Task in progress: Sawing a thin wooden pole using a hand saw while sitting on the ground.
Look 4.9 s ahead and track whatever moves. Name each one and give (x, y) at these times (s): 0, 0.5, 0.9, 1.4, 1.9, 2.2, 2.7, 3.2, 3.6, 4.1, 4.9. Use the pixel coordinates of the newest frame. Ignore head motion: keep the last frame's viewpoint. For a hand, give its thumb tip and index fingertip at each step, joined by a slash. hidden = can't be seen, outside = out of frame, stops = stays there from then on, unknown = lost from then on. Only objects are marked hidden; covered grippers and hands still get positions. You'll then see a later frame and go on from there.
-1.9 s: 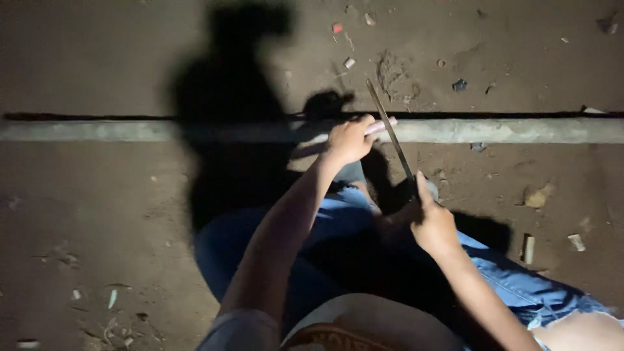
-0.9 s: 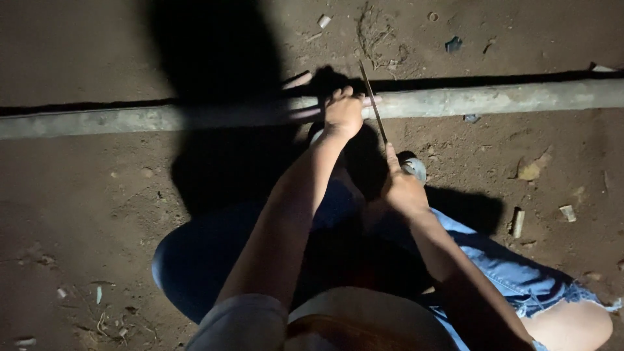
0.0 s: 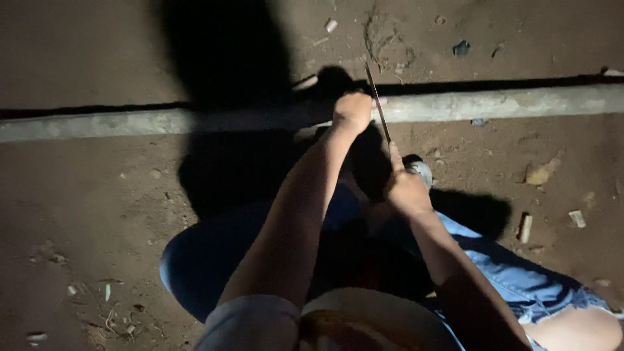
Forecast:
right hand: (391, 184)/(396, 146) (396, 195)/(398, 152) (397, 182)/(395, 146) (391, 196)/(394, 159) (398, 185)/(398, 150) (389, 180)/(393, 147) (386, 188)/(393, 151) (394, 182)/(396, 157) (391, 189)/(386, 155) (395, 191)/(397, 157) (387, 184)/(396, 146)

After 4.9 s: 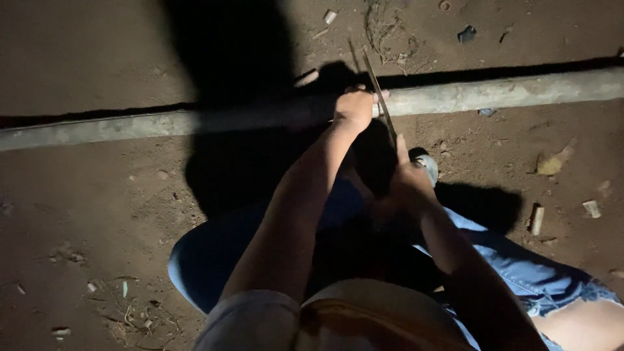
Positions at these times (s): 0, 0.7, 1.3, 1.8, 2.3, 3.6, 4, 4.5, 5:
hand saw with black handle: (386, 112) (382, 103) (387, 121) (386, 126) (390, 124) (438, 144) (453, 137) (470, 124) (387, 114)
short pinkish wooden stick: (344, 109) (344, 105) (346, 110) (344, 113) (348, 107) (355, 115) (364, 109) (346, 135) (237, 191)
left hand: (375, 96)/(367, 100) (368, 97)/(366, 102) (377, 92)/(368, 98) (371, 101)/(368, 106) (378, 95)/(371, 102) (395, 88)/(394, 58) (411, 99)/(402, 53) (383, 121)/(374, 129) (274, 168)/(296, 156)
right hand: (391, 178)/(400, 138) (400, 166)/(402, 133) (401, 177)/(404, 142) (401, 181)/(400, 162) (398, 175)/(405, 140) (439, 210)/(442, 198) (451, 209)/(456, 197) (464, 207)/(475, 189) (400, 208)/(404, 184)

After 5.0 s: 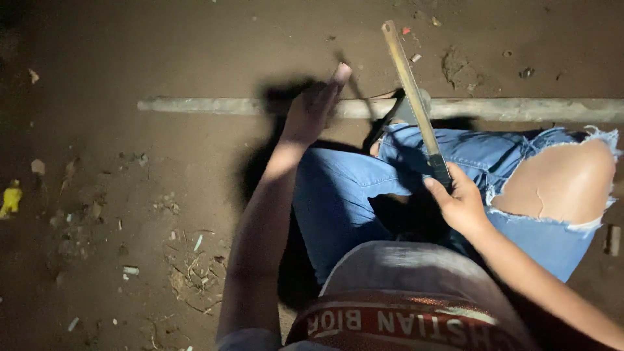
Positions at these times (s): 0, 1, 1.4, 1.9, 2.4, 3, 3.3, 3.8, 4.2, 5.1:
hand saw with black handle: (418, 107) (591, 132) (470, 123) (476, 129) (427, 150) (429, 159) (429, 142) (419, 142) (420, 144) (403, 143)
short pinkish wooden stick: (316, 106) (432, 86) (425, 111) (400, 135) (385, 143) (380, 145) (386, 147) (374, 145) (377, 147) (359, 147)
left hand: (341, 77)/(352, 99) (471, 70)/(455, 86) (479, 95)/(470, 100) (449, 133)/(436, 122) (419, 137)/(413, 135) (409, 136)/(405, 135) (415, 139)/(410, 138) (404, 135)/(400, 133) (401, 136)/(399, 135) (386, 134)/(382, 134)
right hand: (430, 185)/(433, 167) (536, 225)/(543, 209) (504, 208)/(499, 193) (496, 203)/(480, 198) (454, 199)/(445, 208) (451, 203)/(443, 221) (454, 195)/(443, 208) (442, 194)/(436, 209) (441, 192)/(437, 207) (431, 191)/(428, 215)

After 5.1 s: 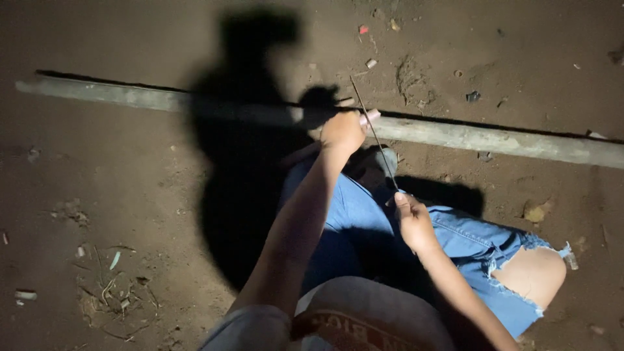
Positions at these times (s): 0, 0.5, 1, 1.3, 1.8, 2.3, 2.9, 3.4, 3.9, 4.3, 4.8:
hand saw with black handle: (377, 141) (385, 138) (384, 136) (387, 139) (382, 155) (382, 154) (382, 153) (385, 149) (385, 154) (383, 147) (381, 149)
short pinkish wooden stick: (331, 139) (340, 144) (339, 143) (343, 142) (334, 143) (331, 151) (337, 147) (343, 156) (339, 152) (342, 155) (338, 151)
left hand: (362, 130)/(357, 128) (372, 138)/(367, 135) (372, 138)/(366, 138) (374, 139)/(369, 138) (366, 137)/(359, 135) (369, 144)/(361, 146) (372, 144)/(362, 145) (378, 156)/(370, 154) (376, 149)/(367, 148) (375, 150)/(366, 149) (374, 147)/(367, 139)

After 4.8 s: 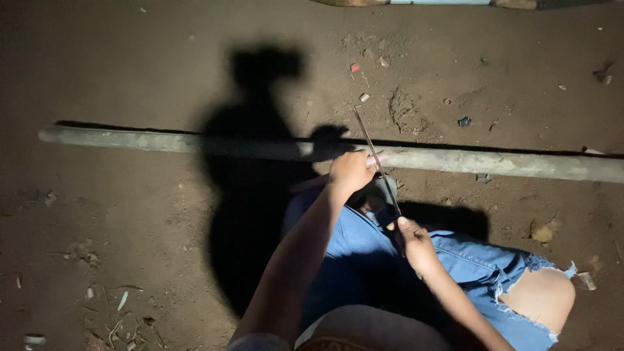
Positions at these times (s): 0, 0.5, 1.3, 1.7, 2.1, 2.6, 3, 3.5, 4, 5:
hand saw with black handle: (380, 170) (389, 164) (380, 164) (420, 155) (390, 176) (380, 178) (380, 179) (374, 174) (380, 160) (378, 181)
short pinkish wooden stick: (339, 174) (351, 170) (341, 161) (341, 159) (339, 161) (335, 161) (329, 160) (324, 162) (340, 168) (328, 163)
left hand: (373, 168)/(367, 161) (379, 162)/(379, 151) (365, 141)/(360, 155) (367, 137)/(360, 153) (365, 138)/(359, 153) (357, 136)/(355, 152) (351, 137)/(351, 154) (346, 139)/(348, 155) (363, 149)/(363, 163) (348, 140)/(348, 154)
right hand: (402, 219)/(391, 231) (407, 214)/(400, 222) (401, 217)/(395, 224) (430, 219)/(414, 227) (411, 221)/(396, 227) (404, 228)/(394, 236) (406, 229)/(395, 243) (395, 223)/(386, 237) (398, 214)/(388, 228) (401, 231)/(391, 243)

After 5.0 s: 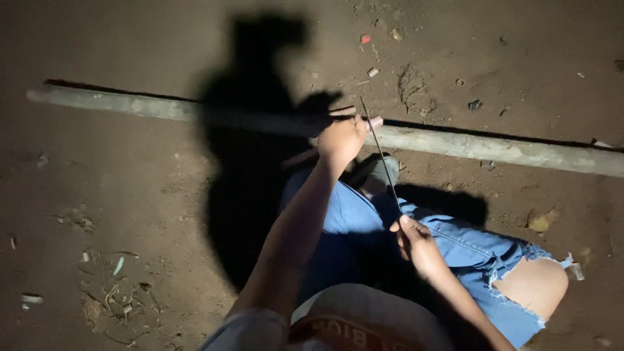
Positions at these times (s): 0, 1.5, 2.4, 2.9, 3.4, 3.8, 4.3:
short pinkish wooden stick: (333, 142) (328, 139) (328, 137) (332, 142) (319, 140) (324, 140) (326, 141)
left hand: (357, 119)/(355, 134) (349, 110)/(351, 126) (351, 113)/(355, 120) (357, 118)/(358, 135) (341, 114)/(344, 130) (344, 114)/(351, 120) (351, 118)/(346, 130)
right hand: (405, 216)/(393, 228) (403, 216)/(391, 228) (407, 221)/(395, 233) (407, 213)/(395, 225) (408, 216)/(396, 229) (407, 220)/(397, 227) (398, 214)/(395, 210)

